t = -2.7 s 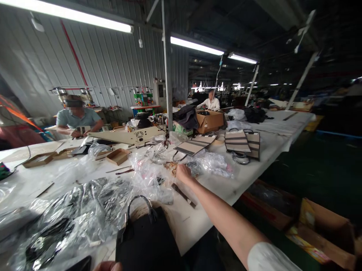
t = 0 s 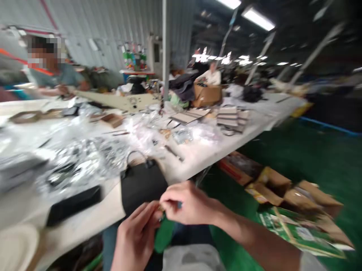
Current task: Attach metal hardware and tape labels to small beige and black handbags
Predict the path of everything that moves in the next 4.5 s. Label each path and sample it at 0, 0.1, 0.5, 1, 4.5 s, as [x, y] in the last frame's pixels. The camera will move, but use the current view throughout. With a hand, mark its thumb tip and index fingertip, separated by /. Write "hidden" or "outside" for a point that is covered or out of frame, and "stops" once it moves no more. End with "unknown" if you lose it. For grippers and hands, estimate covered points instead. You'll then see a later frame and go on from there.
gold metal twist clasp: [161, 207] [162, 205] [158, 207] [155, 206] [152, 180]
right hand: [166, 208]/[165, 213] [166, 204]/[164, 210] [161, 202]/[160, 209] [161, 209]/[156, 208] [150, 184]/[148, 183]

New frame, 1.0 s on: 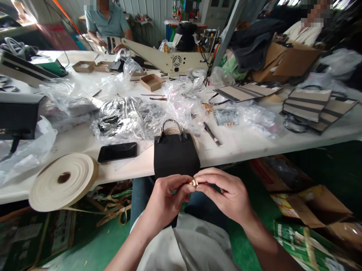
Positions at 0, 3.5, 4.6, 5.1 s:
gold metal twist clasp: [194, 182] [192, 154] [179, 140] [178, 140]
right hand: [200, 187]/[197, 185] [192, 158]/[187, 156] [179, 144]/[178, 139] unknown

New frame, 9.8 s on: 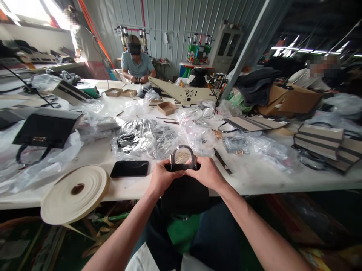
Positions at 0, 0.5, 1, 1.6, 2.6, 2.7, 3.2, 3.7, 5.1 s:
small black handbag with loop handles: [184, 191] [184, 184] [187, 189] [184, 186] [181, 188] [178, 190] [176, 190] [173, 192] [172, 194]
gold metal twist clasp: [184, 172] [183, 171] [182, 171] [180, 172] [180, 167] [180, 168] [176, 171] [173, 174] [171, 178]
small gold metal stud: hidden hidden hidden hidden [185, 168] [179, 172] [178, 169] [176, 171] [174, 173]
left hand: [186, 172]/[180, 165] [184, 170]/[178, 166] [183, 170]/[173, 165] [183, 170]/[171, 166] [176, 159]/[171, 166] [173, 160]/[169, 168] [167, 170]/[167, 171] [163, 174]/[165, 172] [159, 176]/[160, 178]
right hand: [186, 171]/[187, 166] [186, 169]/[184, 161] [202, 164]/[201, 168] [227, 157]/[219, 156] [192, 167]/[190, 167] [182, 173]/[181, 173] [178, 173]/[179, 168] [177, 176]/[178, 172] [174, 178]/[176, 172]

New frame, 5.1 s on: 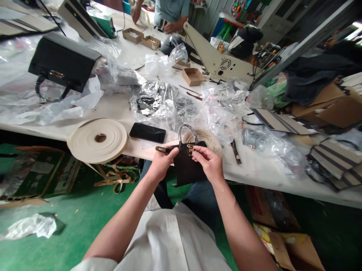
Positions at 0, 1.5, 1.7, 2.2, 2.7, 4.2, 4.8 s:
small black handbag with loop handles: [189, 166] [196, 157] [196, 159] [193, 163] [194, 166] stops
small gold metal stud: [193, 148] [176, 146] [183, 146] hidden hidden hidden hidden
small gold metal stud: hidden hidden hidden hidden [277, 146] [205, 151] [210, 147]
left hand: [182, 148]/[178, 149] [181, 147]/[177, 147] [188, 153]/[181, 150] [189, 152]/[182, 149] [191, 153]/[183, 150] [189, 153]/[183, 153] [189, 152]/[186, 151]
right hand: [193, 152]/[194, 148] [177, 152]/[174, 154] [184, 157]/[178, 146] [261, 147]/[256, 145] [271, 146]/[274, 143] [214, 149]/[211, 142] [212, 148]/[212, 146]

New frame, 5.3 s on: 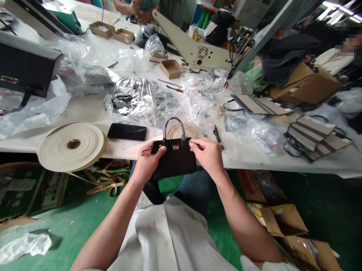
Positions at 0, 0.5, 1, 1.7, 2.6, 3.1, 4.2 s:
small black handbag with loop handles: [175, 159] [176, 161] [176, 160] [176, 161] [181, 165] [182, 167] [203, 145]
gold metal twist clasp: [175, 147] [176, 147] [175, 147] [177, 149] [183, 154] [183, 156] [194, 146]
small gold metal stud: [189, 141] [189, 144] [188, 145] [190, 148] hidden hidden hidden
left hand: [167, 147]/[166, 148] [167, 147]/[166, 149] [166, 147]/[166, 148] [168, 147]/[166, 148] [174, 153]/[172, 152] [171, 159]/[171, 156] [208, 186]/[202, 147]
right hand: [193, 143]/[189, 142] [189, 145]/[186, 145] [188, 146]/[188, 147] [194, 150]/[219, 135] [194, 152]/[196, 148] [197, 154]/[195, 151] [173, 164]/[202, 137]

